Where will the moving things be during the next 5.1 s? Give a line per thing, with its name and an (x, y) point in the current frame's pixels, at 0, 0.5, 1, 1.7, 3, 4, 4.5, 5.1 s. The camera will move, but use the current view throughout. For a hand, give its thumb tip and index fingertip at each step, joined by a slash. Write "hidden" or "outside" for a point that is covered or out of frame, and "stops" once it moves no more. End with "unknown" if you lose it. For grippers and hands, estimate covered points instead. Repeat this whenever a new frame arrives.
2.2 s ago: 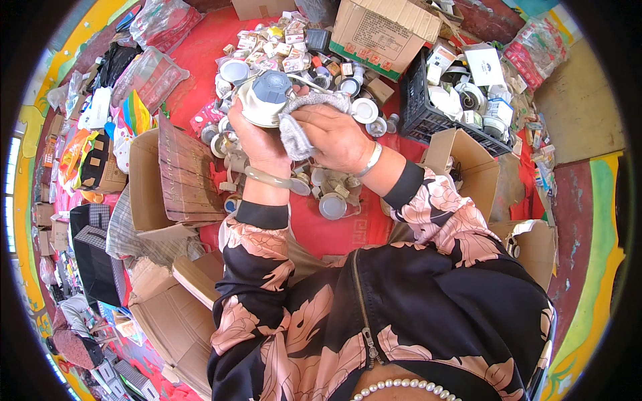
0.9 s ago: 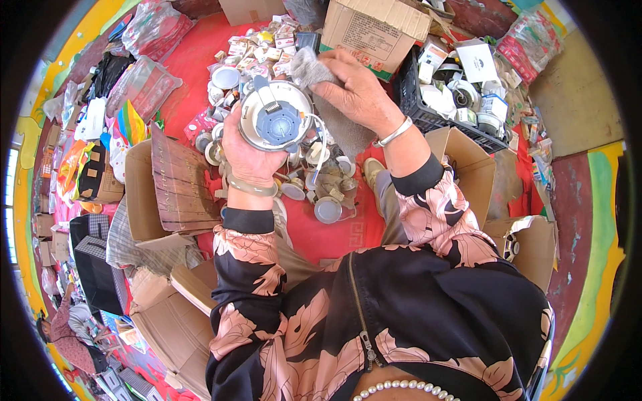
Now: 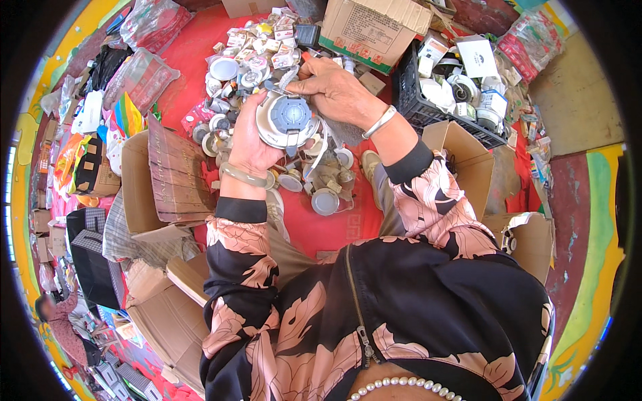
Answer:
white round downlight with blue-grey back: (286, 119) (278, 115) (263, 108) (243, 103) (245, 98) (295, 116) (283, 88) (295, 97)
grey cleaning cloth: (336, 122) (301, 76) (335, 123) (316, 143) (362, 98) (336, 118) (336, 103) (338, 112)
left hand: (261, 92)/(292, 90) (244, 93)/(269, 84) (231, 87)/(263, 72) (213, 97)/(237, 71) (210, 91)/(247, 64) (265, 87)/(287, 84) (258, 87)/(276, 79) (266, 93)/(278, 84)
right hand: (312, 91)/(284, 90) (314, 98)/(289, 92) (315, 93)/(285, 86) (289, 118)/(276, 104) (350, 65)/(343, 60) (315, 92)/(314, 82) (345, 69)/(335, 55) (324, 85)/(322, 72)

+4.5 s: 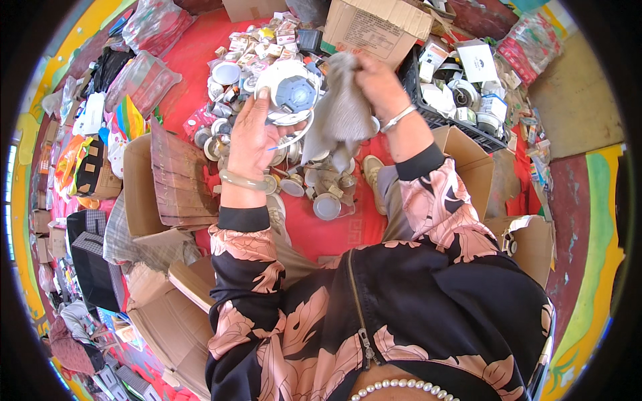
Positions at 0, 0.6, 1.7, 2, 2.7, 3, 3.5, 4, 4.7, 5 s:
white round downlight with blue-grey back: (288, 93) (300, 102) (321, 110) (322, 121) (324, 131) (317, 118) (315, 105) (298, 94) (279, 103) (249, 94)
grey cleaning cloth: (339, 108) (342, 118) (365, 99) (342, 104) (356, 125) (344, 109) (338, 105) (353, 79) (332, 75) (358, 79)
left hand: (264, 92)/(281, 84) (271, 97)/(283, 88) (299, 124)/(304, 109) (298, 131)/(304, 110) (303, 140)/(313, 122) (298, 129)/(304, 110) (298, 122)/(302, 100) (277, 117)/(278, 95) (250, 98)/(288, 90) (220, 96)/(244, 79)
right hand: (349, 74)/(339, 60) (328, 91)/(326, 78) (358, 64)/(359, 61) (343, 102)/(328, 94) (332, 106)/(319, 96) (343, 103)/(327, 89) (332, 75)/(329, 68) (373, 47)/(352, 47) (295, 120)/(291, 101) (402, 37)/(389, 38)

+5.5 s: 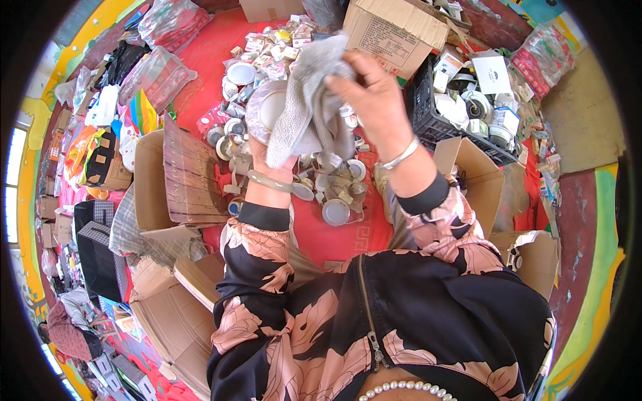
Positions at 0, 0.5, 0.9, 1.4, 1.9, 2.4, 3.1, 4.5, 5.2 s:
white round downlight with blue-grey back: (271, 111) (275, 118) (282, 112) (280, 114) (304, 127) (279, 121) (284, 119) (254, 118) (132, 183)
grey cleaning cloth: (311, 100) (311, 102) (315, 121) (318, 113) (333, 132) (291, 142) (290, 105) (298, 111) (393, 98)
left hand: (254, 104)/(278, 88) (256, 113)/(287, 98) (267, 107)/(290, 93) (261, 107)/(291, 99) (285, 102)/(303, 93) (261, 108)/(285, 98) (258, 103)/(280, 88) (222, 105)/(243, 87) (126, 179)/(126, 178)
right hand: (330, 81)/(334, 61) (309, 149)/(298, 150) (302, 131)/(291, 133) (302, 145)/(292, 150) (328, 105)/(318, 104) (308, 131)/(297, 132) (308, 108)/(295, 99) (320, 101)/(301, 99) (413, 70)/(410, 56)

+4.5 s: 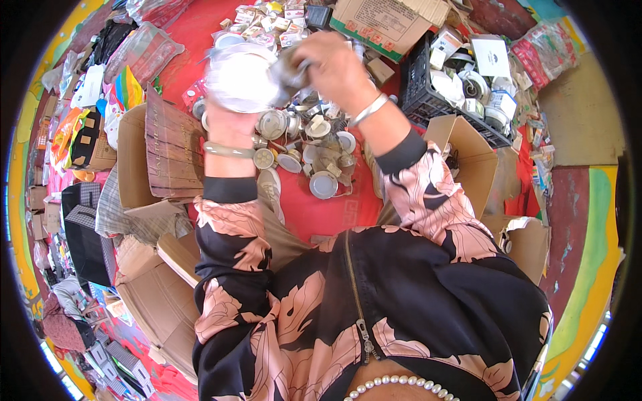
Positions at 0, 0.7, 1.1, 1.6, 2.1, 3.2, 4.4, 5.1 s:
white round downlight with blue-grey back: (244, 79) (118, 155) hidden hidden hidden hidden hidden hidden
grey cleaning cloth: (291, 72) (392, 68) (384, 80) (374, 81) (384, 66) (377, 72) (362, 82) (353, 107)
white downlight wrapped in clear plastic: hidden hidden hidden hidden hidden hidden (274, 55) (337, 41)
left hand: (211, 66)/(234, 47) (112, 151)/(112, 150) (151, 154)/(153, 158) (123, 152)/(123, 157) (234, 103)/(230, 105) (231, 133)/(235, 132) (243, 57)/(250, 48) (330, 89)/(314, 45)
right hand: (314, 63)/(294, 60) (415, 42)/(412, 28) (404, 44)/(399, 27) (392, 42)/(386, 21) (403, 42)/(398, 27) (397, 56)/(391, 43) (365, 47)/(356, 31) (366, 44)/(337, 35)

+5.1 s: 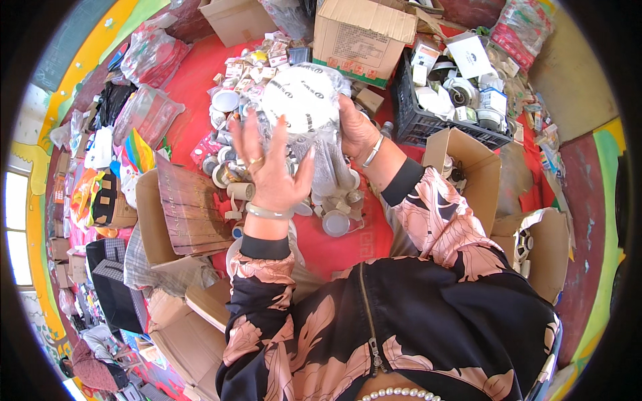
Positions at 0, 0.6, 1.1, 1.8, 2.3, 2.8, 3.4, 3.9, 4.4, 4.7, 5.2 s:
grey cleaning cloth: (331, 160) (330, 160) (301, 101) (337, 109) (277, 118) (314, 93) (299, 155) (296, 131) (320, 138) (313, 136) (367, 91)
white downlight wrapped in clear plastic: (301, 100) (273, 117) (271, 130) (273, 129) (268, 132) (286, 123) (279, 122) (275, 121) (271, 131) (287, 140) (292, 119)
left hand: (303, 152)/(275, 118) (270, 129)/(269, 112) (283, 144)/(266, 120) (270, 148)/(265, 126) (282, 149)/(273, 121) (307, 135)/(276, 114) (301, 153)/(302, 135) (287, 139)/(291, 122) (295, 145)/(285, 127) (301, 148)/(292, 129) (277, 141)/(262, 108)
right hand: (327, 96)/(301, 93) (305, 118)/(295, 107) (293, 130)/(277, 113) (363, 58)/(346, 63) (287, 120)/(290, 86) (317, 100)/(316, 100) (298, 160)/(278, 131) (307, 109)/(319, 107) (295, 140)/(284, 110) (291, 135)/(292, 104) (331, 118)/(329, 86)

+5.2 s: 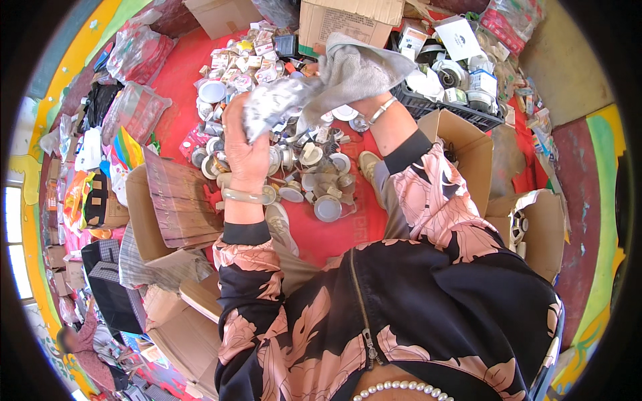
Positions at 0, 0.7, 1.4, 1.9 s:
grey cleaning cloth: (351, 72) (330, 94) (343, 82) (279, 117)
white downlight wrapped in clear plastic: (276, 103) (279, 104) (259, 110) hidden
left hand: (262, 126)/(245, 94) (273, 131)/(257, 89) (249, 123)/(233, 94) (252, 126)/(251, 106)
right hand: (315, 101)/(312, 70) (293, 112)/(286, 69) (321, 68)/(325, 34) (285, 82)/(281, 78)

